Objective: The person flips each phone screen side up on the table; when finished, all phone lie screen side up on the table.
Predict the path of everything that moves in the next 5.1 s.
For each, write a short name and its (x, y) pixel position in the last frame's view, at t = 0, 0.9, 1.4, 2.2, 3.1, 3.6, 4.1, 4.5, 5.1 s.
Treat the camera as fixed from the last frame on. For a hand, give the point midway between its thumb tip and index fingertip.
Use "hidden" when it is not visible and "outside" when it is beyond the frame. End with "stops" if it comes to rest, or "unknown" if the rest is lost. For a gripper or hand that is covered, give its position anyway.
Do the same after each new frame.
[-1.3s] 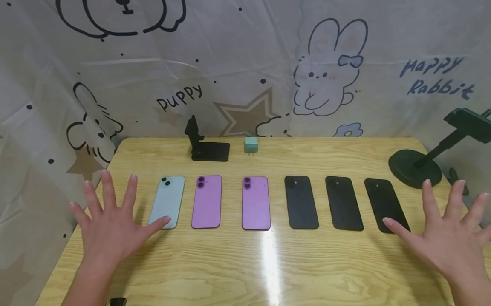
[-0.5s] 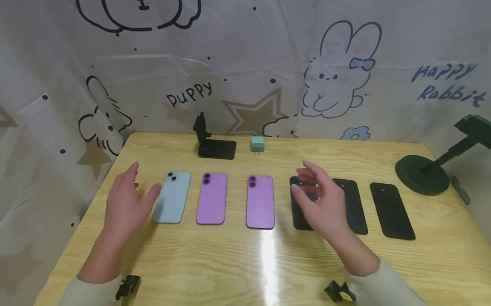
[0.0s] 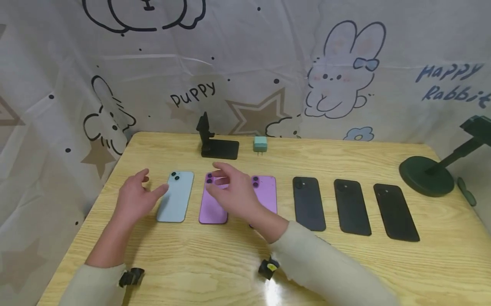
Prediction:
light blue smartphone: (176, 196) (176, 197) (176, 197) (173, 192) (173, 188) (173, 185) (169, 187) (169, 192) (168, 196)
left hand: (158, 177) (167, 187) (164, 187) (165, 187) (172, 183) (171, 180) (160, 180) (161, 182) (161, 190)
right hand: (211, 174) (186, 186) (187, 187) (188, 189) (171, 180) (174, 175) (182, 181) (185, 188) (182, 196)

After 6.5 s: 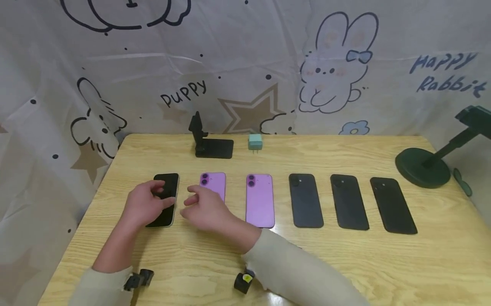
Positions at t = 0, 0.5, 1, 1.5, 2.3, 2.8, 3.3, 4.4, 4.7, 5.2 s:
pink smartphone: (212, 198) (212, 198) (211, 199) (210, 199) (213, 195) (212, 191) (211, 186) (209, 185) (209, 187) (210, 193)
left hand: (171, 190) (197, 190) (200, 190) (200, 190) (202, 192) (201, 186) (203, 181) (199, 180) (197, 181) (200, 186)
right hand: (186, 197) (217, 190) (225, 188) (226, 187) (227, 192) (222, 188) (215, 187) (222, 180) (222, 182) (222, 188)

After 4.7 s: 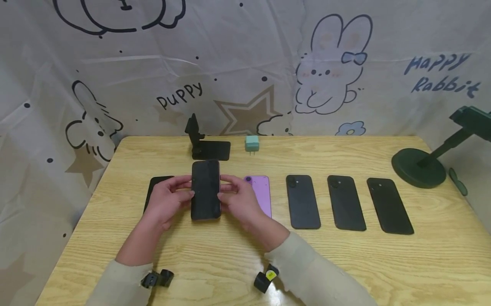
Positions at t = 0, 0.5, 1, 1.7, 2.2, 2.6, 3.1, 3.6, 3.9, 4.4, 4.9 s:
pink smartphone: (206, 190) (207, 195) (208, 197) stops
left hand: (194, 184) (196, 188) (196, 189) (195, 189) (197, 187) (218, 185) (242, 189) (244, 190) (243, 193) (248, 196) (252, 189)
right hand: (219, 184) (219, 190) (219, 192) (222, 192) (226, 191) (247, 188) (270, 188) (272, 190) (270, 190) (268, 194) (263, 194)

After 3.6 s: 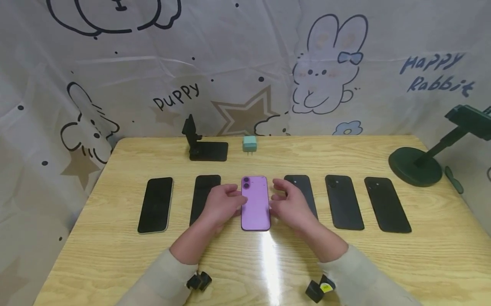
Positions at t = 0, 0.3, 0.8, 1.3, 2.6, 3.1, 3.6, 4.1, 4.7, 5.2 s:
pink smartphone: (255, 203) (254, 202) (259, 200) (257, 199) (255, 191) (259, 193) (258, 199) (256, 201) stops
right hand: (270, 190) (268, 191) (266, 194) (261, 195) (263, 184) (270, 188) (270, 194) stops

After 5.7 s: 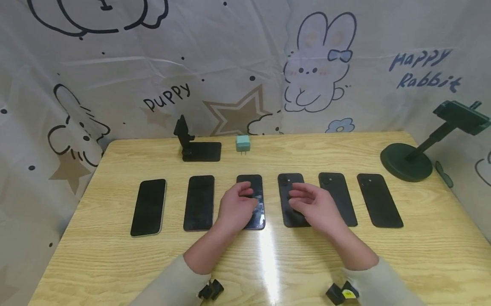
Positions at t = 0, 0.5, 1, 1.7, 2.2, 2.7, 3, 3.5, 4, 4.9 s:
left hand: (253, 190) (282, 194) (281, 192) (283, 193) (294, 186) (293, 188) (290, 186) (287, 187) (285, 191) (284, 192)
right hand: (290, 191) (309, 189) (307, 188) (305, 191) (297, 186) (302, 183) (305, 185) (310, 188) (309, 189) (309, 193)

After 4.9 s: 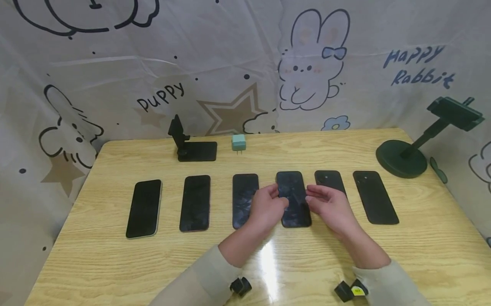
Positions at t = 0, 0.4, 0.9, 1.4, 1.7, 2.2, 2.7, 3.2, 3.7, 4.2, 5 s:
black smartphone: (334, 197) (334, 197) (334, 197) (334, 197) (334, 197) (334, 197) (335, 196) (337, 195) (339, 190) (343, 188) (340, 189)
left hand: (280, 191) (278, 191) (278, 190) (296, 185) (318, 186) (326, 187) (323, 189) (323, 189) (332, 182) (338, 181) (323, 183)
right hand: (305, 191) (304, 193) (305, 193) (326, 188) (340, 187) (342, 189) (342, 190) (340, 188) (339, 187) (342, 181) (349, 184)

